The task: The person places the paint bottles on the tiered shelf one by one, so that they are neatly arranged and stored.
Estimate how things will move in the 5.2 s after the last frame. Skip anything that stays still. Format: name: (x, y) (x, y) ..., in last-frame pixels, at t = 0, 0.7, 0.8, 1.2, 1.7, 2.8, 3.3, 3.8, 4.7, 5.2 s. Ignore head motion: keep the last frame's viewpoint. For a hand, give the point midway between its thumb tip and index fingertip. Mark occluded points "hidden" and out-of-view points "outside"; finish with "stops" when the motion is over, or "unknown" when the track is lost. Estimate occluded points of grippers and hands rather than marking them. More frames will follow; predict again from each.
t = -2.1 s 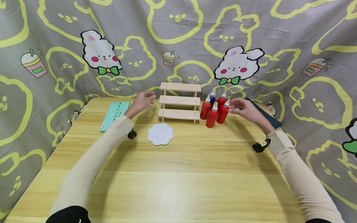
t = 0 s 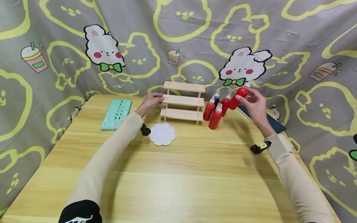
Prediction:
red paint bottle: (239, 97) (218, 76) (212, 75) (192, 74) (179, 77) (176, 76) stops
right hand: (242, 91) (219, 68) (213, 67) (191, 66) (178, 69) (183, 69) (191, 77) (213, 85) (223, 106) (220, 116)

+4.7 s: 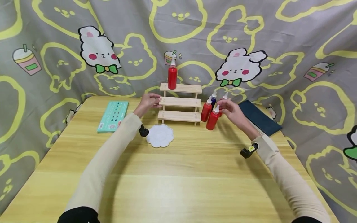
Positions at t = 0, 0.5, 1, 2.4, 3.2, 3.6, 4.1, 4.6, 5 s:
red paint bottle: (213, 120) (213, 120) (214, 119) (208, 81) (195, 80) (191, 78) stops
right hand: (220, 107) (217, 116) (215, 118) (209, 76) (196, 73) (192, 72) (190, 73) (191, 73) (195, 71)

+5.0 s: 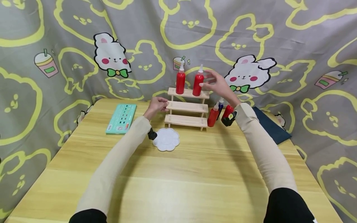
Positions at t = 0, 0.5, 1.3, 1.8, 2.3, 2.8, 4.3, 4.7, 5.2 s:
orange-red paint bottle: (213, 116) (213, 116) (213, 116) (213, 116) (213, 116) (213, 117) (218, 113) (213, 102) (199, 96)
right hand: (203, 76) (221, 77) (221, 95) (219, 102) (217, 108) (214, 113) (220, 109) (214, 98) (199, 90)

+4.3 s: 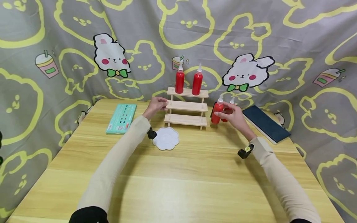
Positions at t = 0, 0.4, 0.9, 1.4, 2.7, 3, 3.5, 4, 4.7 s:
orange-red paint bottle: (217, 112) (212, 101) (198, 96) (187, 95) (180, 97) stops
right hand: (218, 108) (213, 97) (198, 90) (187, 89) (179, 92) (179, 94) (194, 100) (210, 102) (232, 103)

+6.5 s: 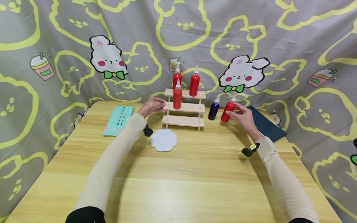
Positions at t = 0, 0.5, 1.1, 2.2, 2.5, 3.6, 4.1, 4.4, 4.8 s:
red paint bottle: (228, 111) (227, 104) (216, 102) (192, 99) stops
right hand: (231, 107) (230, 100) (219, 97) (193, 94) (192, 95) (212, 93) (219, 99) (217, 104) (216, 107)

